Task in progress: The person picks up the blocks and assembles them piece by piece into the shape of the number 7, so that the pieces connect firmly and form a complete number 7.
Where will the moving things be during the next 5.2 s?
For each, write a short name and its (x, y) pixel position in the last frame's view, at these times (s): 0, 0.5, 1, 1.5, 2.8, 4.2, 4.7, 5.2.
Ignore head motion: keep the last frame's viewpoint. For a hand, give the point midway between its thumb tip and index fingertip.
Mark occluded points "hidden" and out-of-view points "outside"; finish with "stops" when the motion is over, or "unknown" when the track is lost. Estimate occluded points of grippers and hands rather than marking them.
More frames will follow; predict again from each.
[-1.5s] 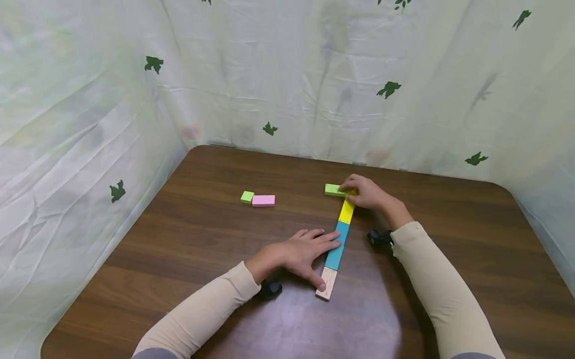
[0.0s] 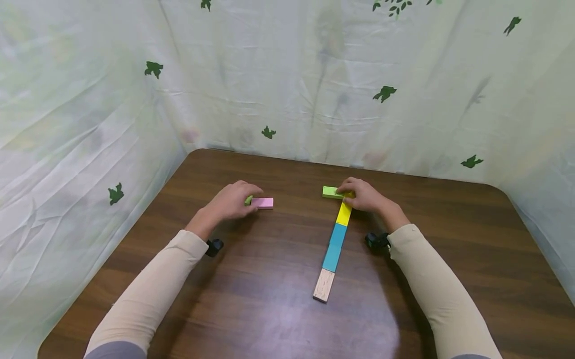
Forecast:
pink rectangular block: (262, 203) (262, 203) (269, 201) (284, 196) (311, 190) stops
left hand: (251, 200) (253, 203) (259, 199) (274, 194) (302, 188) (305, 188) (300, 185) (259, 186)

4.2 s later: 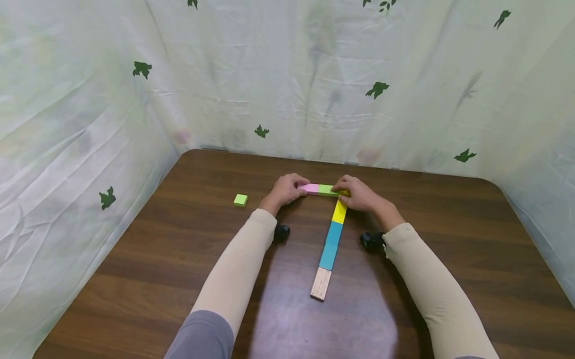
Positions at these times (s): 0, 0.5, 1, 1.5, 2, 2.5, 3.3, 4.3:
small lime green square block: (241, 200) (241, 200) (241, 200) (241, 200) (241, 200) (242, 198) (261, 187) (287, 186)
left hand: (299, 187) (295, 184) (253, 186) (239, 193) (238, 198) (238, 197) (256, 186) (281, 185)

